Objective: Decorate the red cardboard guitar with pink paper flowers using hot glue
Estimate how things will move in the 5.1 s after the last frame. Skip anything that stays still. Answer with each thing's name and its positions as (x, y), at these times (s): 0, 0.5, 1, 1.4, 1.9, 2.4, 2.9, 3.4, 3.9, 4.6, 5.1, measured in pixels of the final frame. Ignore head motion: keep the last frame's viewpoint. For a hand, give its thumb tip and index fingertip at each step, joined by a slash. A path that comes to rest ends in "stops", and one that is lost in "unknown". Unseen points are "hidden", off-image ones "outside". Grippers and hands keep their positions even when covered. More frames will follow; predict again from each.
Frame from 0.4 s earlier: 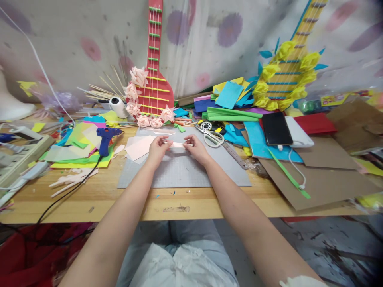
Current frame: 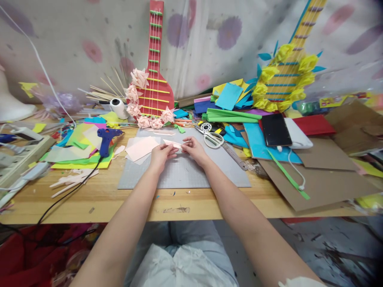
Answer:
left hand: (175, 144)/(174, 146) (175, 144)/(174, 145) (178, 145)/(173, 143) (177, 146)/(173, 144) (177, 146)/(170, 144) (176, 146)/(170, 143) (166, 144)/(158, 142) (172, 146)/(163, 139) (169, 144)/(167, 139) (165, 141)/(159, 138) (161, 137)/(158, 133)
right hand: (181, 146)/(184, 141) (179, 149)/(183, 144) (176, 147)/(180, 144) (177, 147)/(179, 149) (176, 150)/(178, 151) (176, 149)/(177, 152) (178, 152)/(180, 152) (176, 153)/(177, 152) (178, 151)/(179, 152) (180, 148)/(182, 149) (181, 145)/(182, 145)

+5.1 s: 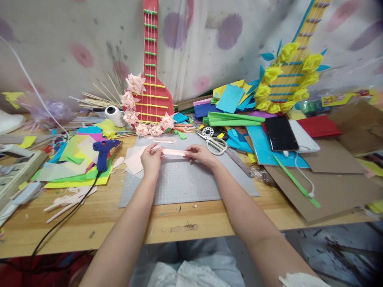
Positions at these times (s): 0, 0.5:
left hand: (163, 147)/(159, 142) (175, 136)/(174, 130)
right hand: (184, 155)/(185, 153) (192, 146)/(192, 145)

